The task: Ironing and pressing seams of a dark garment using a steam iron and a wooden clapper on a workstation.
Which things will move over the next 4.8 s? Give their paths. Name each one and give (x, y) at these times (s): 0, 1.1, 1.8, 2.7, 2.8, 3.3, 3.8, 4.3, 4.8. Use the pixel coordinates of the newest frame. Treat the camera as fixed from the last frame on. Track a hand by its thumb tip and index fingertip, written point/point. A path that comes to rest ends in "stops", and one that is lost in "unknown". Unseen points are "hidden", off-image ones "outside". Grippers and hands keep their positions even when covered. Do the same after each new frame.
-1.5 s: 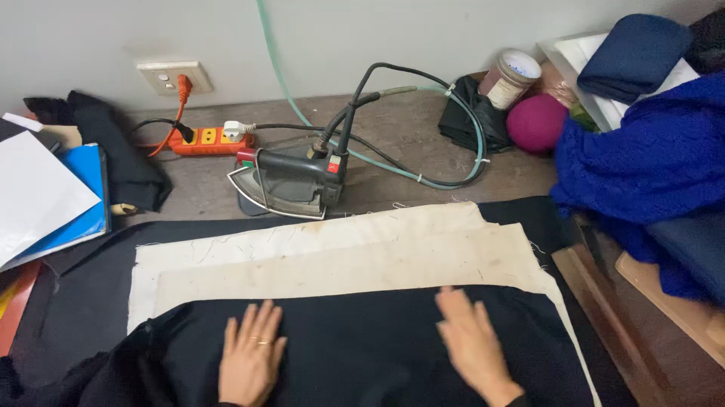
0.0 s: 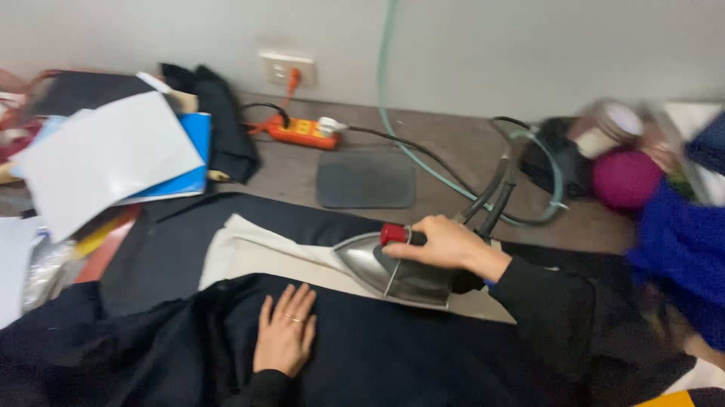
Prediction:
steam iron: (406, 267) (526, 343) (422, 327) (426, 326) (471, 333) (520, 336) (372, 208) (373, 196) (373, 196)
wooden clapper block: (693, 383) (693, 383) (693, 383) (693, 383) (693, 383) (693, 383) (693, 383) (693, 383) (679, 392)
dark navy garment: (328, 350) (369, 359) (290, 356) (343, 357) (345, 358) (323, 349) (245, 336) (300, 339) (355, 367)
left hand: (315, 319)/(314, 292) (363, 257)/(364, 217) (249, 277)/(241, 278) (255, 295)/(250, 287) (254, 295)/(249, 286) (253, 294)/(251, 288) (253, 298)/(251, 292) (249, 292)/(249, 290) (263, 302)/(251, 285)
right hand: (386, 252)/(424, 257) (516, 349)/(544, 341) (389, 327)/(427, 327) (401, 328)/(443, 326) (456, 338)/(492, 334) (507, 339)/(540, 330) (335, 187)/(377, 199) (549, 283)/(555, 261) outside

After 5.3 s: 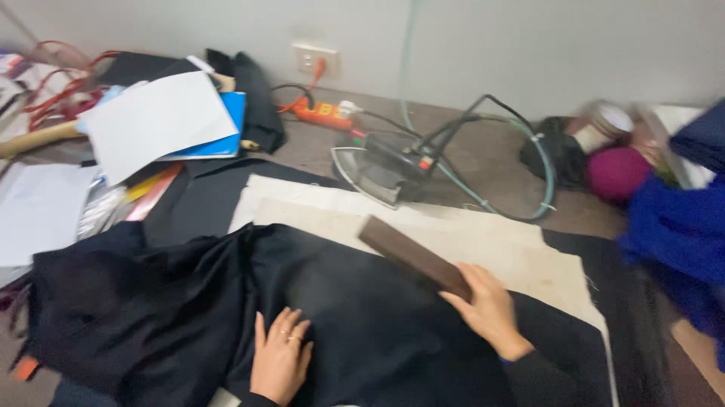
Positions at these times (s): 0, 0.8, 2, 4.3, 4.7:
wooden clapper block: (417, 258) (468, 287) (631, 314) stops
dark navy garment: (306, 322) (308, 316) (304, 326) (276, 309) (283, 322)
left hand: (311, 343)/(308, 322) (297, 340)/(298, 335) (170, 310)/(154, 288) unknown
right hand: (445, 294)/(457, 265) (493, 317)/(498, 287) (487, 290)/(487, 275) (517, 378)/(521, 379) (553, 331)/(553, 327)

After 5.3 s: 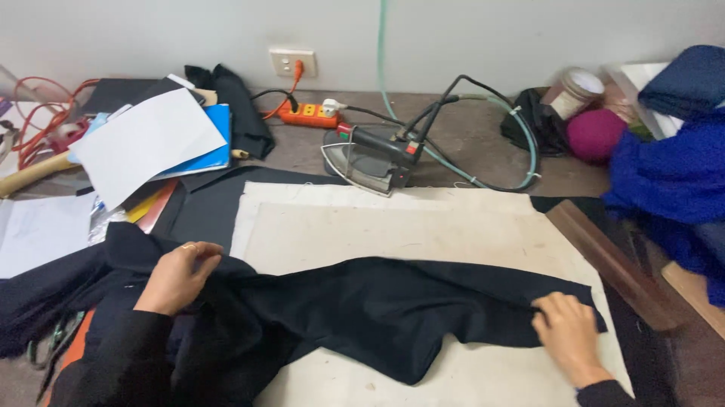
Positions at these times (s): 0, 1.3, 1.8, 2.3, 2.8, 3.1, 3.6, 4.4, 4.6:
dark navy garment: (283, 322) (284, 303) (222, 244) (303, 337) (350, 321) (354, 315) (346, 307) (341, 318) (344, 318)
right hand: (537, 317)/(534, 306) (666, 231)/(657, 219) (558, 203)/(543, 195) (638, 308)/(625, 309) (551, 303)/(551, 300) (548, 293)/(552, 284) (437, 304)/(444, 277) (510, 306)/(529, 285) (504, 300)/(503, 284)

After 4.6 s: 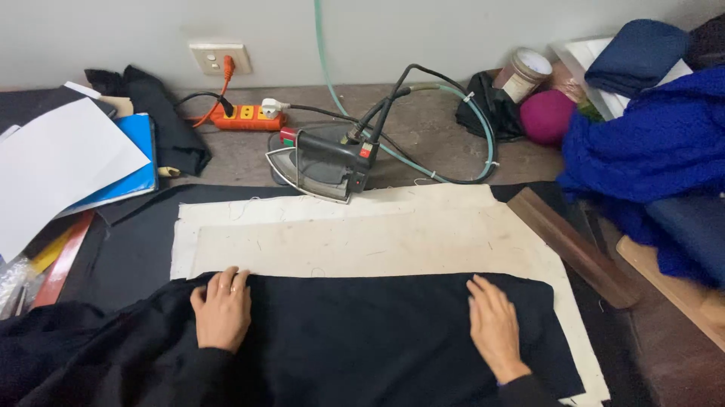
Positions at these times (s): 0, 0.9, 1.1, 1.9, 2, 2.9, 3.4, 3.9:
steam iron: (321, 165) (321, 165) (321, 165) (321, 165) (321, 165) (321, 165) (311, 170) (397, 298)
dark navy garment: (312, 345) (315, 346) (315, 345) (324, 340) (299, 339) (246, 342) (215, 342) (291, 353)
left hand: (247, 291)/(245, 272) (216, 287)/(211, 283) (213, 286)/(211, 282) (305, 299)/(309, 274) (351, 314)/(347, 279) (266, 317)/(243, 286) (266, 314)/(246, 280) (266, 312)/(251, 280)
right hand: (474, 300)/(472, 282) (500, 292)/(504, 285) (500, 290)/(502, 285) (452, 293)/(452, 266) (407, 312)/(410, 280) (356, 175)/(357, 155) (284, 159)/(305, 143) (377, 301)/(396, 289)

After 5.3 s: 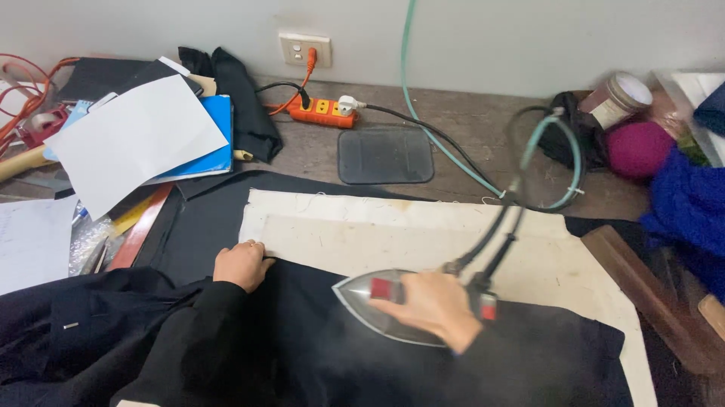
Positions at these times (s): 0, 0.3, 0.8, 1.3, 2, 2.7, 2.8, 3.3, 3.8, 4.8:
steam iron: (402, 305) (340, 286) (347, 294) (479, 321) (564, 338) (420, 320) (386, 313) (314, 292) (335, 299) (552, 328)
dark navy garment: (300, 339) (290, 337) (300, 348) (343, 354) (345, 363) (297, 354) (292, 351) (257, 356) (288, 361) (357, 352)
left hand: (272, 261)/(258, 259) (258, 259)/(252, 251) (251, 288)/(257, 272) (258, 292)/(269, 262) (257, 293)/(272, 265) (260, 285)/(266, 263) (258, 284)/(263, 267) (234, 286)/(221, 280) (251, 299)/(253, 283) (261, 302)/(268, 283)
right hand: (366, 303)/(408, 302) (299, 284)/(340, 283) (314, 292)/(348, 283) (456, 321)/(492, 314) (554, 350)/(569, 322) (389, 322)/(422, 319) (356, 313)/(390, 312) (270, 287)/(314, 281) (299, 296)/(342, 293) (543, 335)/(571, 320)

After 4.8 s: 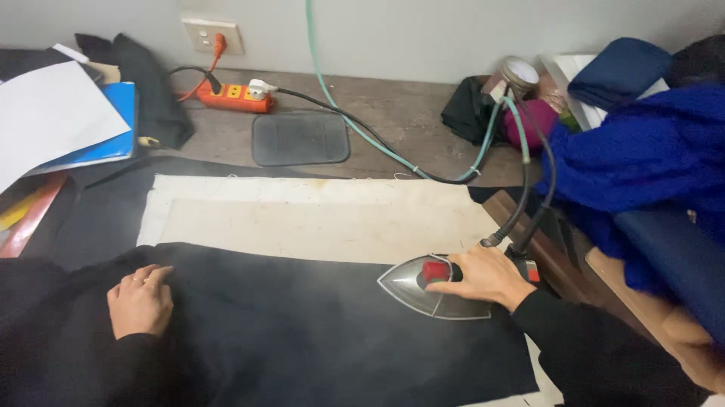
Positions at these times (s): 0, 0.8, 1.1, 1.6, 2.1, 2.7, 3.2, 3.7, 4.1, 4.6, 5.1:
steam iron: (447, 285) (353, 234) (289, 162) (299, 157) stops
wooden clapper block: (535, 243) (535, 243) (535, 243) (535, 243) (533, 245) (314, 262) (244, 264) (252, 240) (339, 268) (414, 283) (411, 280)
dark navy garment: (272, 333) (194, 329) (114, 332) (185, 322) (263, 324) (231, 339) (222, 336) (227, 329) (236, 325) (245, 326) (242, 325)
left hand: (161, 289)/(170, 270) (167, 290)/(171, 268) (165, 293)/(163, 270) (162, 295)/(163, 270) (161, 294)/(163, 273) (162, 296)/(163, 282) stops
right hand: (428, 287)/(457, 273) (311, 213)/(350, 214) (244, 132)/(291, 151) (436, 208)/(444, 186) (546, 280)/(564, 260) (343, 292)/(350, 258) (261, 296)/(251, 254) (260, 258)/(266, 224) (353, 284)/(351, 249) (420, 299)/(418, 267) (411, 296)/(412, 265)

